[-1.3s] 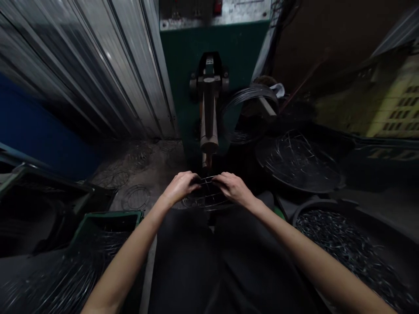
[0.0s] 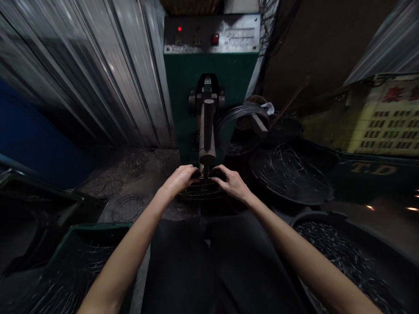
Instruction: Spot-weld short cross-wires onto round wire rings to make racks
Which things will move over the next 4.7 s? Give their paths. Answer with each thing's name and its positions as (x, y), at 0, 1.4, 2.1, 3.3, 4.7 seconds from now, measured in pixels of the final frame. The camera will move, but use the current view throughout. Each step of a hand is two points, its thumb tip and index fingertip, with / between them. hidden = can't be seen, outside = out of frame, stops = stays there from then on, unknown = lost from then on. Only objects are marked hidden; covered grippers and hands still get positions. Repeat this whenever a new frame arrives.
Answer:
left hand: (197, 180)/(199, 176) (193, 189)/(195, 179) (197, 183)/(200, 176) (195, 179)/(196, 176) (197, 182)/(199, 176)
right hand: (212, 178)/(211, 173) (219, 192)/(216, 191) (217, 186)/(216, 178) (211, 179)/(210, 173) (217, 178)/(217, 178)

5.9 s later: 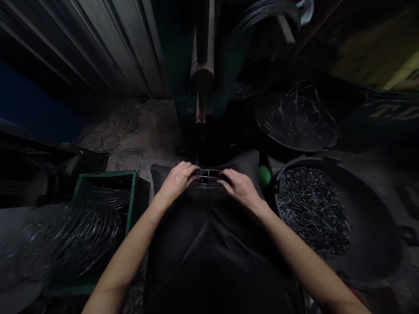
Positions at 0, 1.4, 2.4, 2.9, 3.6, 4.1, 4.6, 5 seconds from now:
round wire rack: (208, 179) (207, 179) (204, 186) (214, 185) (206, 174) (203, 143) (197, 136) (197, 134)
left hand: (198, 177)/(200, 170) (197, 179)/(198, 169) (193, 187)/(198, 168) (192, 183)/(206, 164) (189, 175)/(197, 167) (190, 143)/(191, 136) (187, 130)/(188, 125) (188, 126)/(188, 120)
right hand: (219, 181)/(218, 177) (221, 182)/(217, 169) (217, 187)/(213, 175) (227, 191)/(222, 179) (221, 169)/(215, 159) (217, 134)/(214, 133) (210, 124)/(211, 124) (211, 121)/(211, 121)

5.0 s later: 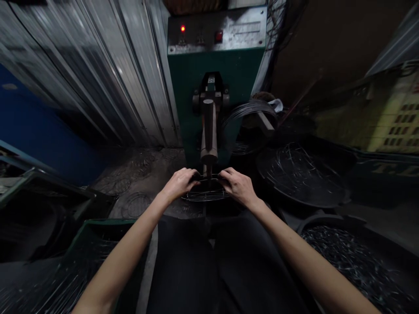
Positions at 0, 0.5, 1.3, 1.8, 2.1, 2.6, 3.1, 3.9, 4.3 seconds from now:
round wire rack: (206, 189) (206, 188) (206, 195) (205, 191) (206, 190) (206, 187) (212, 182) (210, 187) (211, 186)
left hand: (198, 182)/(199, 176) (199, 181)/(199, 175) (201, 190)/(202, 180) (199, 187)/(198, 181) (200, 185)/(199, 179) (200, 179)/(199, 176) stops
right hand: (219, 179)/(219, 178) (221, 178)/(221, 174) (215, 186)/(217, 186) (216, 186)/(215, 185) (217, 182)/(217, 182) (215, 178)/(214, 177) (260, 182)/(257, 179) (243, 179)/(238, 177) (244, 179)/(240, 176)

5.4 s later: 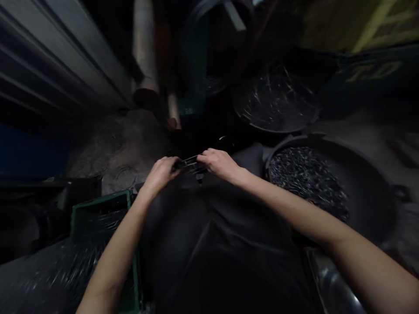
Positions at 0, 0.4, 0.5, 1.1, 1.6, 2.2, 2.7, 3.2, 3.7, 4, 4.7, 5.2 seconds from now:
round wire rack: (190, 165) (171, 162) (173, 164) (183, 171) (181, 166) (180, 170) (173, 152) (172, 143) (180, 142) (173, 145) (184, 146) (177, 146)
left hand: (181, 169)/(182, 161) (150, 177)/(148, 169) unknown
right hand: (205, 160)/(199, 161) (236, 157)/(236, 154) (231, 149)/(229, 148) (223, 182)/(219, 180) (189, 168)/(189, 161) (191, 163)/(193, 162) (187, 142)/(188, 143) (184, 130)/(187, 131) (210, 126)/(205, 122) (197, 132)/(193, 124) (185, 134)/(178, 131) (183, 132)/(180, 133)

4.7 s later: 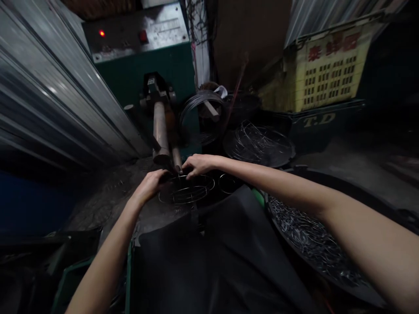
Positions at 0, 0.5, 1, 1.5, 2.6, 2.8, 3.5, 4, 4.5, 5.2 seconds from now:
left hand: (170, 182)/(171, 177) (171, 185)/(171, 178) (170, 184)/(170, 178) (168, 183)/(168, 179) (169, 185)/(168, 173) (171, 184)/(170, 176) (170, 188)/(171, 180) (171, 185)/(172, 177) (171, 185)/(172, 179) (158, 191)/(159, 185)
right hand: (187, 178)/(181, 176) (185, 177)/(183, 178) (183, 175)/(179, 176) (203, 168)/(200, 167) (188, 176)/(184, 177) (189, 177)/(182, 176) (192, 178)/(186, 171) (188, 173)/(185, 170) (188, 174)/(185, 171) (197, 170)/(193, 172)

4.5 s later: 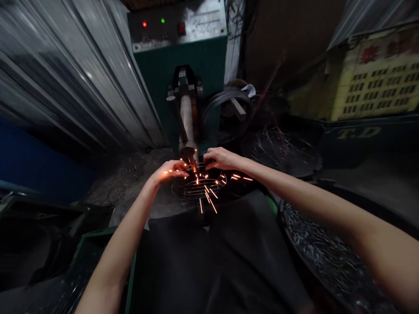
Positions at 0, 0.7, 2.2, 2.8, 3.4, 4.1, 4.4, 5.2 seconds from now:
round wire rack: (199, 181) (200, 179) (198, 178) (199, 179) (199, 181) (201, 178) (197, 179) (163, 245)
left hand: (189, 175)/(190, 171) (176, 180)/(176, 174) (188, 170)/(187, 171) (188, 169)/(187, 170) (182, 168)/(183, 167) (185, 168)/(183, 168) (185, 172)/(183, 171) (129, 249)/(136, 243)
right hand: (206, 168)/(204, 165) (216, 165)/(211, 167) (203, 162)/(198, 165) (204, 163)/(198, 164) (204, 163)/(198, 164) (250, 192)/(247, 186) (246, 200)/(244, 195) (246, 203)/(245, 200)

